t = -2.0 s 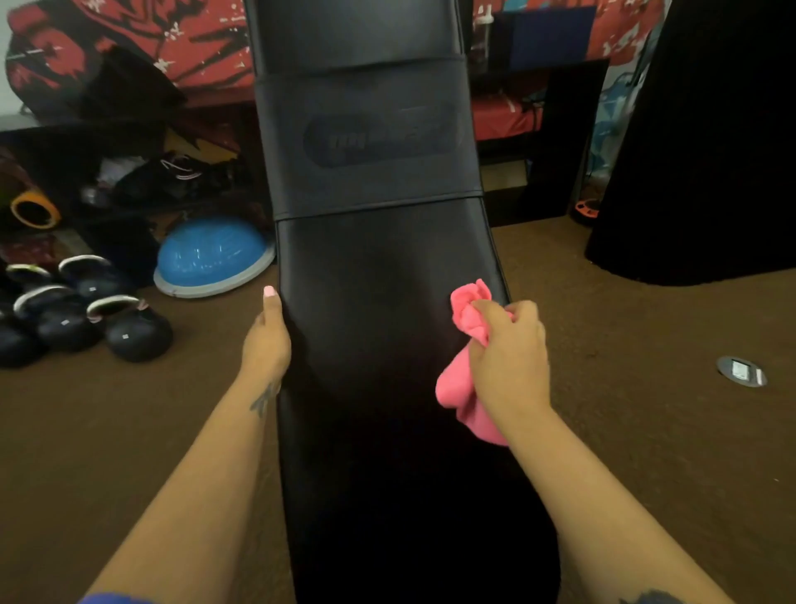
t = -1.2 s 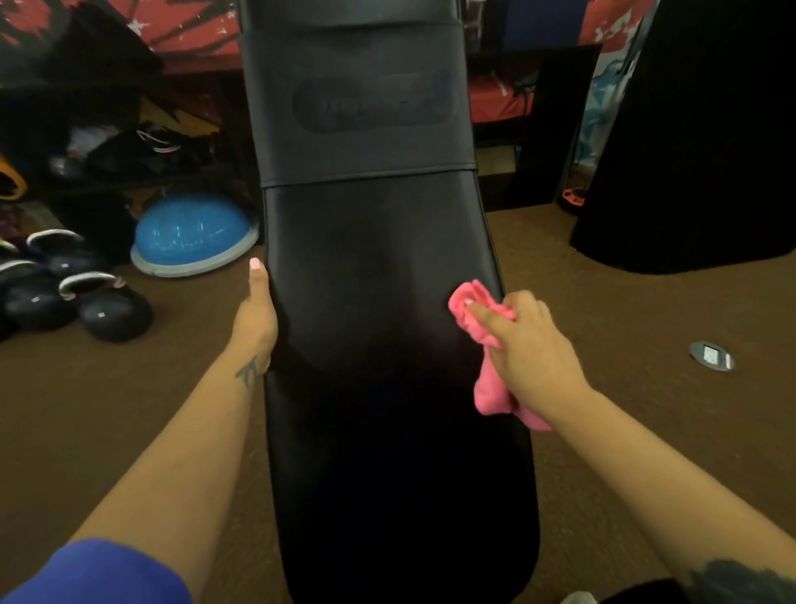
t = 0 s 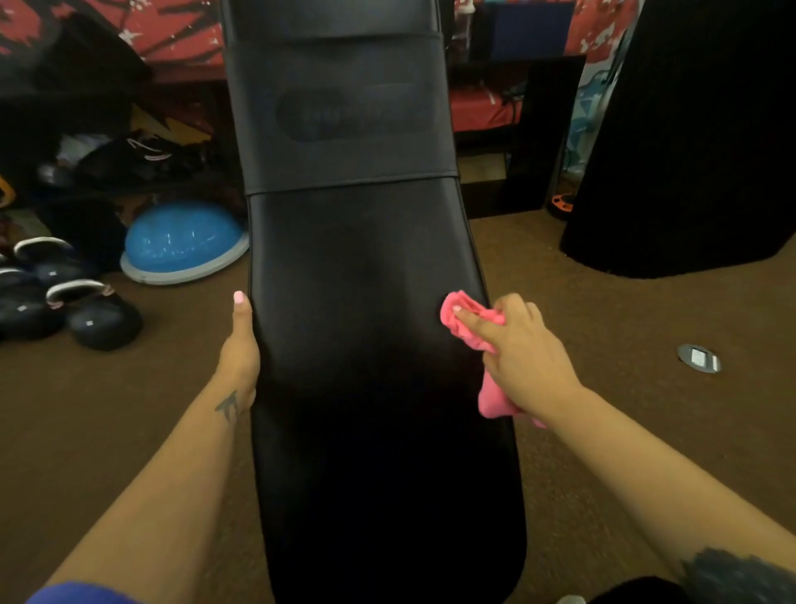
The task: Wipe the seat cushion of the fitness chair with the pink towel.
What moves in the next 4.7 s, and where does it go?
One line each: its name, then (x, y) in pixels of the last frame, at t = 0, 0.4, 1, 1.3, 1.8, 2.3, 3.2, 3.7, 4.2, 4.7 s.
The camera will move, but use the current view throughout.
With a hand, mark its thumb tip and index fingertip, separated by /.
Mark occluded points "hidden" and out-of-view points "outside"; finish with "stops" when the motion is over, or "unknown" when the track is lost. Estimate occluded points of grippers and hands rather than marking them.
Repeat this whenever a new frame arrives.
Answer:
pink towel: (480, 339) (471, 373) (433, 351) (427, 380) (414, 369) (389, 365) (377, 383) (343, 398) (316, 412) (366, 435)
left hand: (241, 292)/(262, 320) (239, 302)/(273, 320) (242, 306)/(269, 332) (242, 304)/(273, 326) (247, 314)/(276, 336) (249, 355)/(289, 362) (249, 371)/(291, 374) (246, 374)/(291, 379) (257, 390)/(294, 396) (261, 403)/(293, 406)
right hand: (489, 343)/(455, 300) (488, 404)/(447, 345) (455, 374)/(422, 318) (455, 405)/(407, 350) (442, 394)/(399, 337) (419, 388)/(375, 336) (406, 406)/(358, 365) (366, 418)/(325, 378) (330, 432)/(297, 400) (302, 456)/(257, 416)

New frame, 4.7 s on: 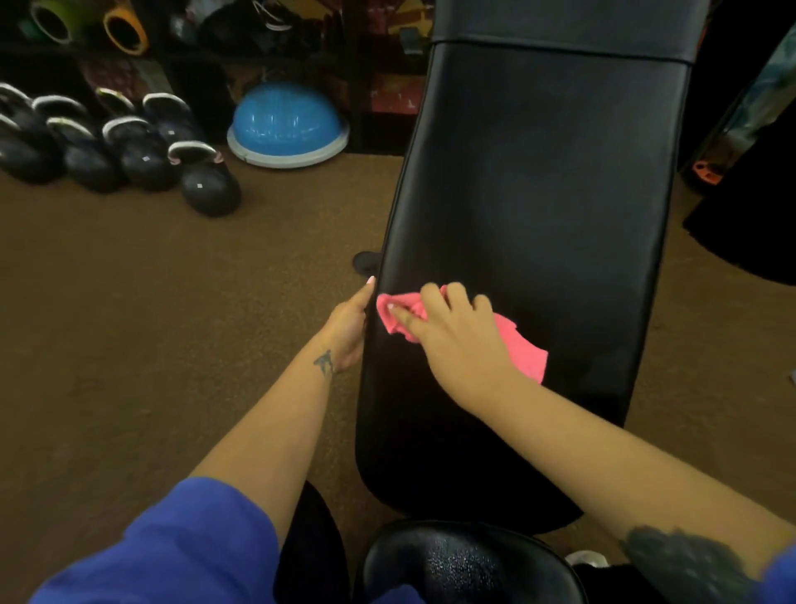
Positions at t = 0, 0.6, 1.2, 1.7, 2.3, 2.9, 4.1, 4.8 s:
pink towel: (498, 334) (424, 341) (418, 324) (421, 344) (447, 371) (489, 341) (530, 362) (599, 354)
left hand: (375, 282)/(401, 296) (373, 300)/(398, 316) (375, 304)/(401, 315) (379, 306)/(402, 313) (375, 309)/(384, 302) (371, 309)/(379, 303) (373, 312)/(374, 302) (374, 312)/(373, 301)
right hand: (431, 333)/(388, 287) (443, 354)/(400, 315) (428, 339)/(396, 296) (429, 366)/(398, 317) (474, 398)/(436, 353) (515, 389)/(481, 324) (556, 390)/(522, 343) (608, 370)/(590, 301)

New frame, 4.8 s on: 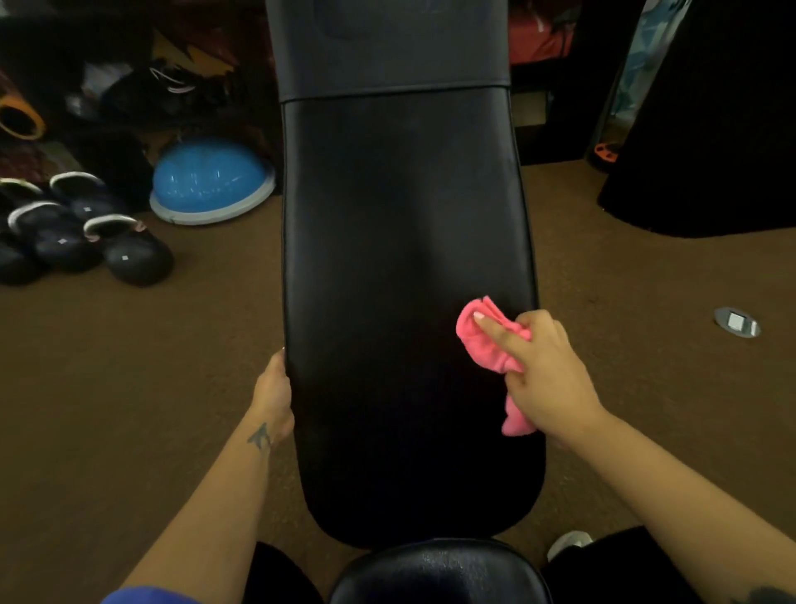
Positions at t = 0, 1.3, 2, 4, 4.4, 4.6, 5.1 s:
pink towel: (498, 352) (460, 381) (446, 381) (438, 382) (440, 417) (446, 398) (529, 373)
left hand: (297, 357)/(297, 345) (414, 354)/(435, 365) (408, 322)/(432, 316) (518, 510)/(553, 508) (345, 328)/(444, 363) (385, 335)/(460, 347) (388, 325)/(391, 299)
right hand: (510, 365)/(477, 307) (496, 359)/(480, 345) (449, 364)/(435, 340) (484, 313)/(478, 283) (459, 400)/(443, 393) (459, 378)/(449, 357) (532, 357)/(535, 339)

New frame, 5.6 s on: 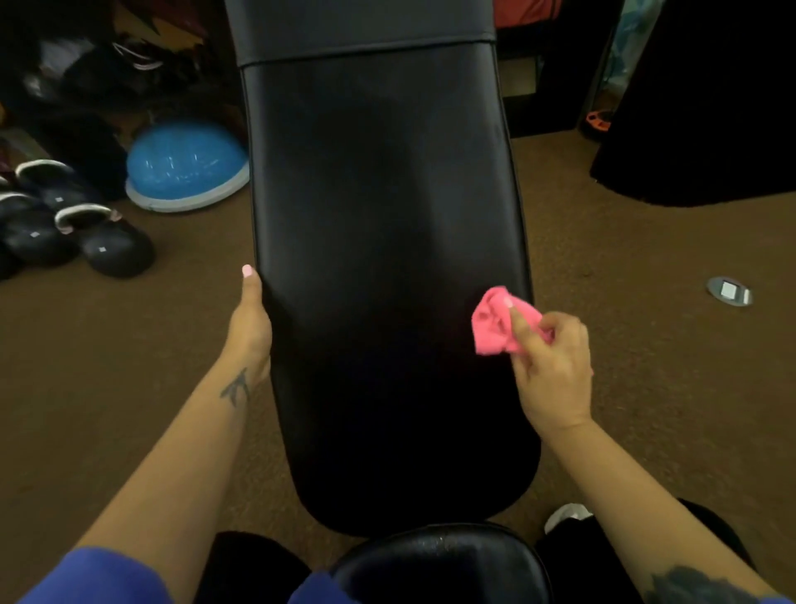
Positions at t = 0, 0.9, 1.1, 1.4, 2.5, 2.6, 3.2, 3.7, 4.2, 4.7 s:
pink towel: (504, 324) (445, 326) (414, 283) (419, 327) (325, 320) (324, 364) (353, 384) (349, 385) (343, 397) (341, 409)
left hand: (252, 262)/(271, 286) (253, 276)/(290, 291) (248, 270)/(288, 292) (251, 272)/(294, 290) (263, 292)/(310, 305) (265, 298)/(311, 310) (279, 363)/(318, 368) stops
right hand: (520, 339)/(512, 297) (465, 331)/(436, 300) (429, 293)/(411, 256) (426, 340)/(391, 319) (319, 340)/(301, 312) (308, 397)/(287, 371) (339, 419)/(321, 397) (334, 417)/(323, 395) (324, 430)/(314, 408) (314, 445)/(302, 423)

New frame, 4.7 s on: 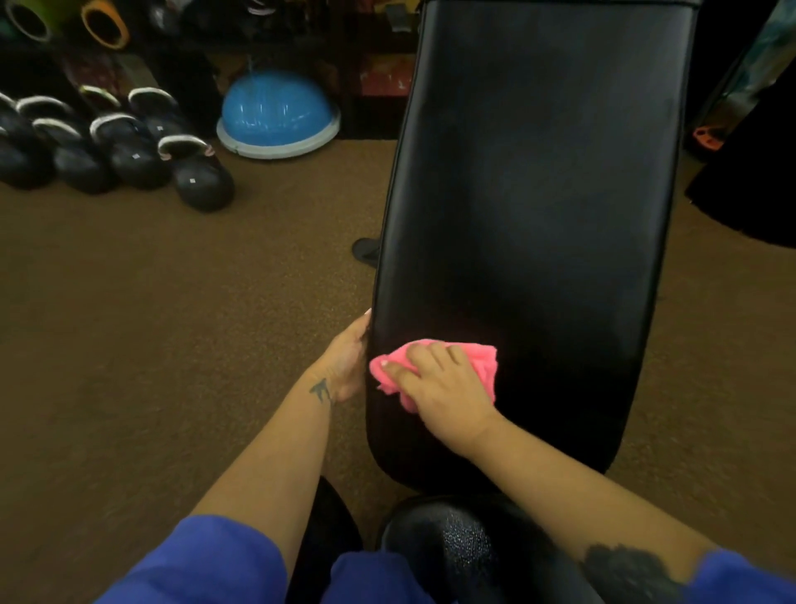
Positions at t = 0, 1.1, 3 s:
pink towel: (435, 361) (498, 399) hidden
left hand: (377, 312)/(404, 321) (379, 313)/(390, 309) unknown
right hand: (407, 388)/(392, 367) (477, 435)/(453, 414) unknown

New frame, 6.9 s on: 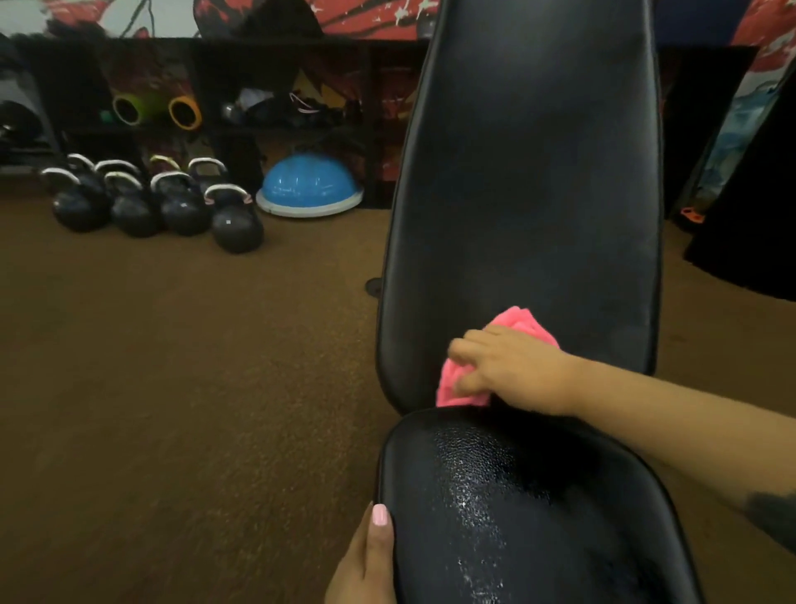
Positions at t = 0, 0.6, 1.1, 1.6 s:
pink towel: (495, 349) (470, 341) (465, 329) (475, 328)
right hand: (479, 394)/(476, 398) (456, 381)/(462, 382) (442, 356)/(439, 355) (462, 365)/(463, 362)

